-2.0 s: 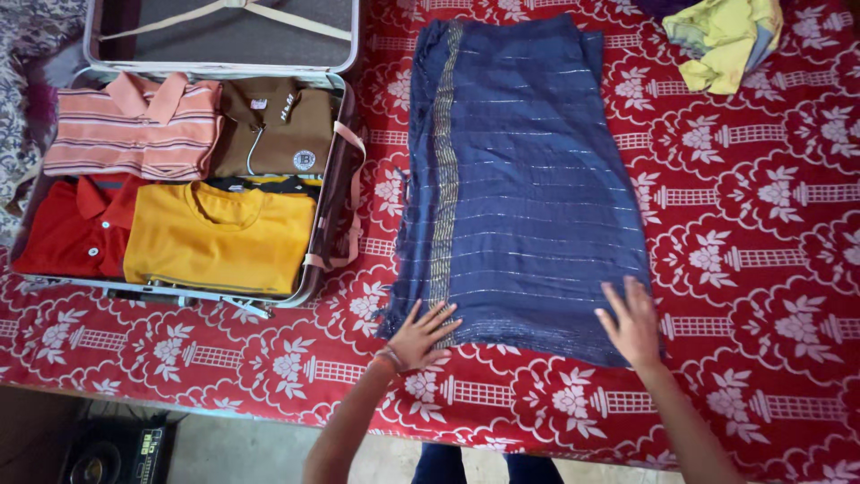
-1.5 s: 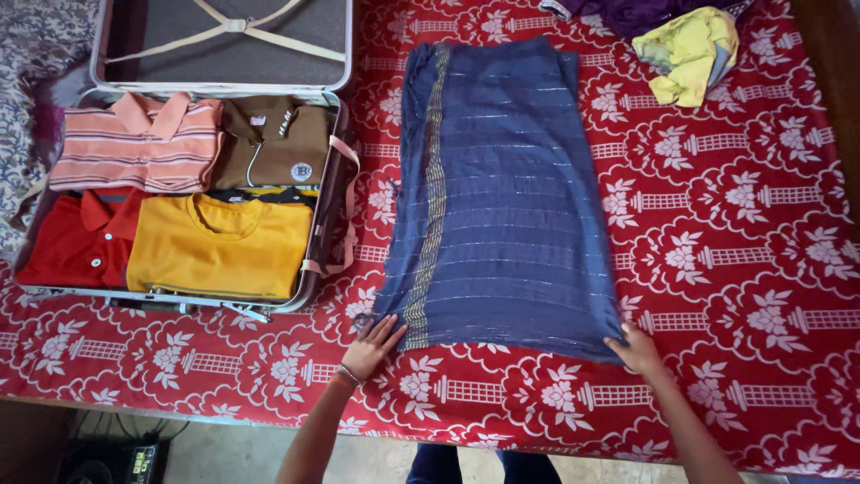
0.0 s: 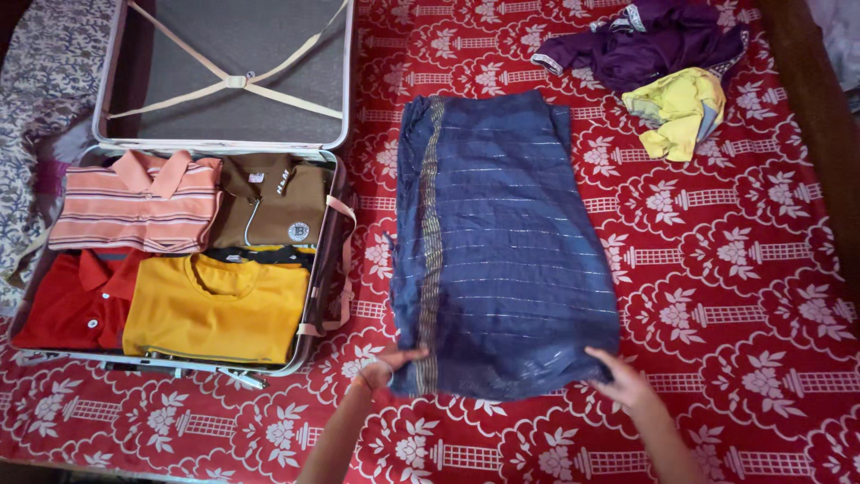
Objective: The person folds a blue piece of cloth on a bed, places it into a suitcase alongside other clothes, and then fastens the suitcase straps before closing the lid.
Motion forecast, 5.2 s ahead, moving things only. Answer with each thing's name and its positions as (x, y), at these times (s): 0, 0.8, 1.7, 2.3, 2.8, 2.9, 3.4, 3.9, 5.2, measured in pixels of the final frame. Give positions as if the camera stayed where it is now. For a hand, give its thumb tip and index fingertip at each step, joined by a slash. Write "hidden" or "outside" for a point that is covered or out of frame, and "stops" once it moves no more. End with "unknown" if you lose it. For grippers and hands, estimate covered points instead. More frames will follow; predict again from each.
blue striped cloth: (500, 245) (500, 157) (505, 181) (497, 245) stops
left hand: (429, 350)/(423, 349) (408, 118)/(412, 128) (409, 249)/(405, 244) (406, 329)/(387, 322) (490, 259)/(480, 231) (491, 258)/(481, 232) (491, 254)/(484, 228) (498, 218)/(492, 195) (438, 211)/(425, 192)
right hand: (582, 375)/(583, 349) (614, 115)/(589, 127) (601, 240)/(603, 236) (590, 318)/(593, 318) (502, 251)/(509, 229) (494, 252)/(498, 228) (554, 225)/(566, 207) (508, 217)/(509, 196) (575, 217)/(586, 198)

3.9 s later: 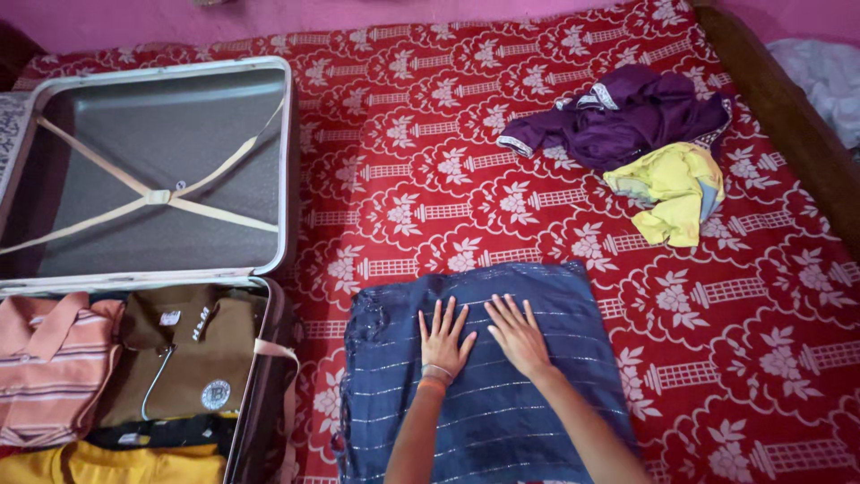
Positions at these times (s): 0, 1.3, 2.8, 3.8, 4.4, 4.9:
blue striped cloth: (481, 379) (481, 379) (481, 379) (481, 379) (490, 439) (532, 462)
left hand: (476, 333)/(466, 304) (400, 327)/(383, 305) (460, 453)/(453, 418) outside/(389, 469) outside (348, 339)/(343, 321)
right hand: (489, 330)/(487, 303) (571, 323)/(580, 297) (504, 450)/(504, 413) outside/(591, 454) outside (678, 316)/(673, 309)

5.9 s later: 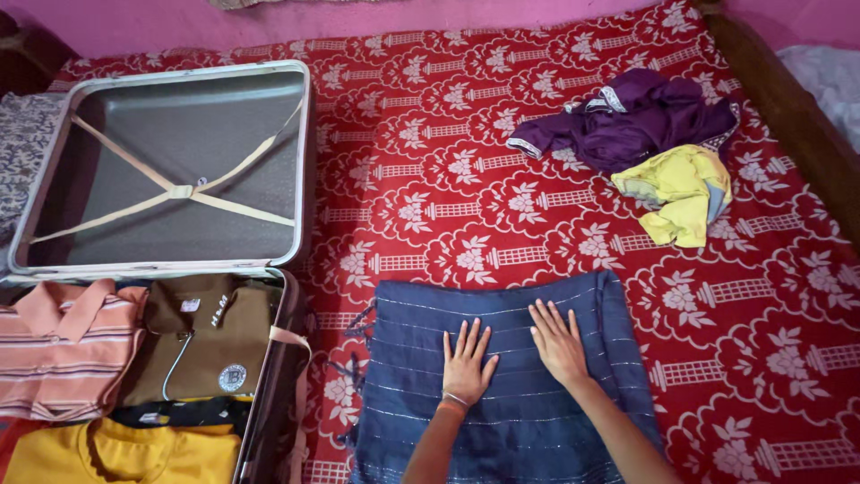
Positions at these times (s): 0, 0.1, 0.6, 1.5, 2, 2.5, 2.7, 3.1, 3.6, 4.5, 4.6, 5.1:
left hand: (498, 357)/(487, 325) (498, 358)/(488, 327) (498, 357)/(488, 326) (497, 357)/(487, 327) (519, 402)/(504, 371) (496, 428)/(485, 394) (472, 427)/(461, 395) (524, 423)/(509, 389) (510, 431)/(501, 397) (496, 416)/(484, 384) (478, 416)/(467, 385) (367, 450)/(344, 428)
right hand: (533, 329)/(534, 305) (535, 326)/(538, 302) (523, 346)/(522, 319) (542, 360)/(542, 333) (565, 360)/(572, 332) (553, 403)/(551, 373) (585, 399)/(585, 369) (544, 404)/(551, 374) (559, 413)/(559, 384) (538, 406)/(536, 376) (556, 404)/(555, 375) (635, 427)/(659, 408)

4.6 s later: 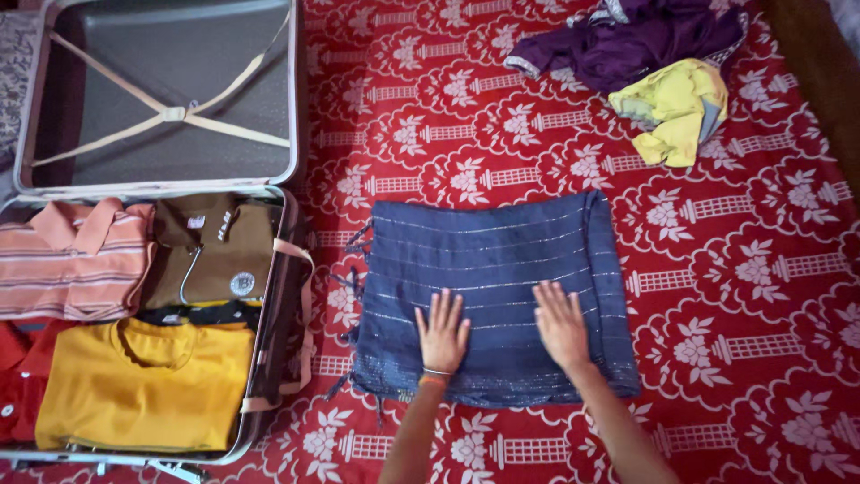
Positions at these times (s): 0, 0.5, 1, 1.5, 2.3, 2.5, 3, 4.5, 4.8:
blue striped cloth: (492, 301) (492, 301) (486, 302) (443, 305) (433, 305) (435, 305) (422, 304) stops
left hand: (468, 321)/(458, 295) (369, 350)/(349, 332) (421, 338)/(403, 318) (375, 336)/(388, 329) (394, 357)/(381, 349) (394, 366)/(386, 354) (411, 318)/(395, 292) (439, 303)/(428, 277) (438, 304)/(427, 277)
right hand: (538, 311)/(539, 286) (606, 329)/(630, 313) (564, 321)/(575, 314) (452, 301)/(453, 287) (449, 268)/(464, 262) (414, 227)/(415, 221) (423, 269)/(427, 251) (440, 289)/(446, 262) (436, 286)/(441, 260)

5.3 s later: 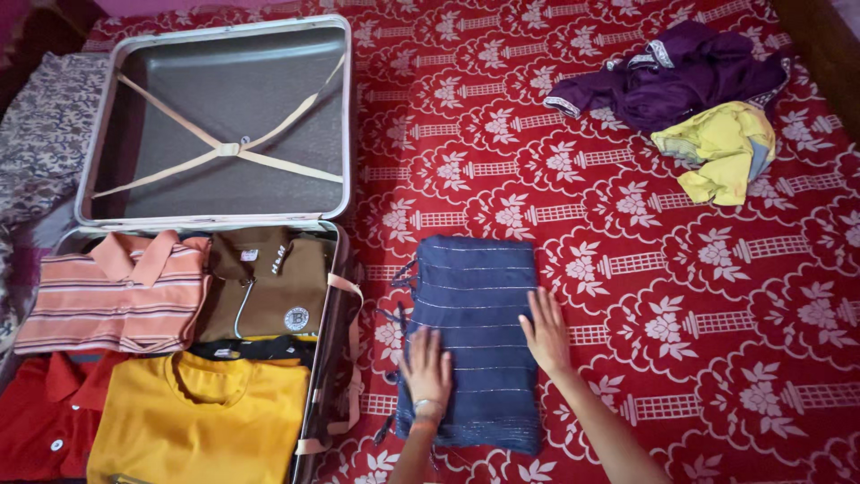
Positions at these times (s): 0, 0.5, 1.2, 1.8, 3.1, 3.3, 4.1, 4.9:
blue striped cloth: (473, 339) (476, 333) (487, 373) (493, 364) (476, 310) (478, 312) (480, 342) (480, 342)
left hand: (452, 355)/(443, 329) (438, 390)/(417, 382) (459, 457)/(444, 441) (446, 412)/(415, 380) (448, 339)/(404, 338) (446, 343)/(423, 342) (471, 339)/(444, 308) (460, 309)/(447, 288)
right hand: (517, 318)/(527, 290) (516, 386)/(539, 382) (546, 429)/(553, 417) (562, 411)/(552, 391) (527, 335)/(537, 344) (529, 338)/(537, 342) (522, 323)/(535, 301) (499, 307)/(509, 283)

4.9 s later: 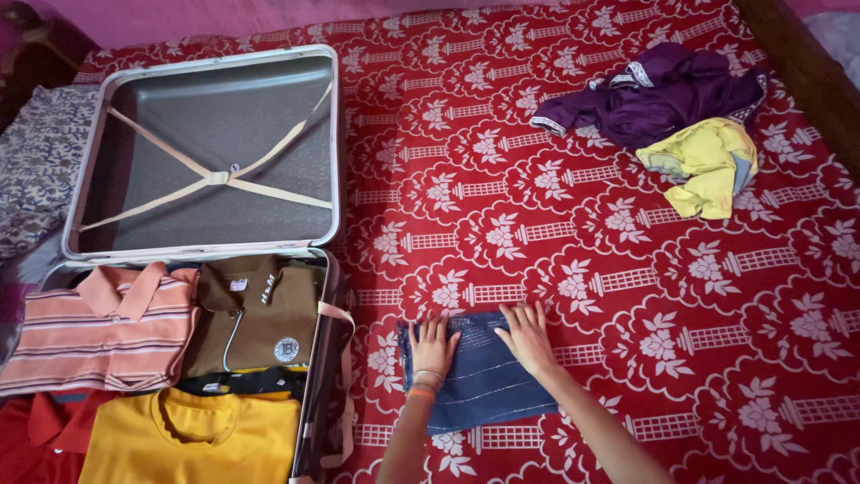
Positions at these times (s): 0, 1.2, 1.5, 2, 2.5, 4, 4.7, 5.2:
blue striped cloth: (478, 371) (481, 360) (477, 297) (482, 357) (484, 361) (484, 457) outside outside
left hand: (456, 332)/(442, 311) (460, 323)/(439, 320) (444, 328)/(445, 304) (472, 416)/(466, 391) (503, 393)/(510, 397) (448, 439)/(436, 394) (367, 476)/(348, 412) (285, 483)/(270, 428)
right hand: (496, 328)/(505, 303) (498, 326)/(515, 313) (526, 308)/(530, 284) (528, 387)/(533, 365) (530, 362)/(527, 368) (527, 420)/(527, 398) (478, 465)/(488, 420) (392, 468)/(401, 427)

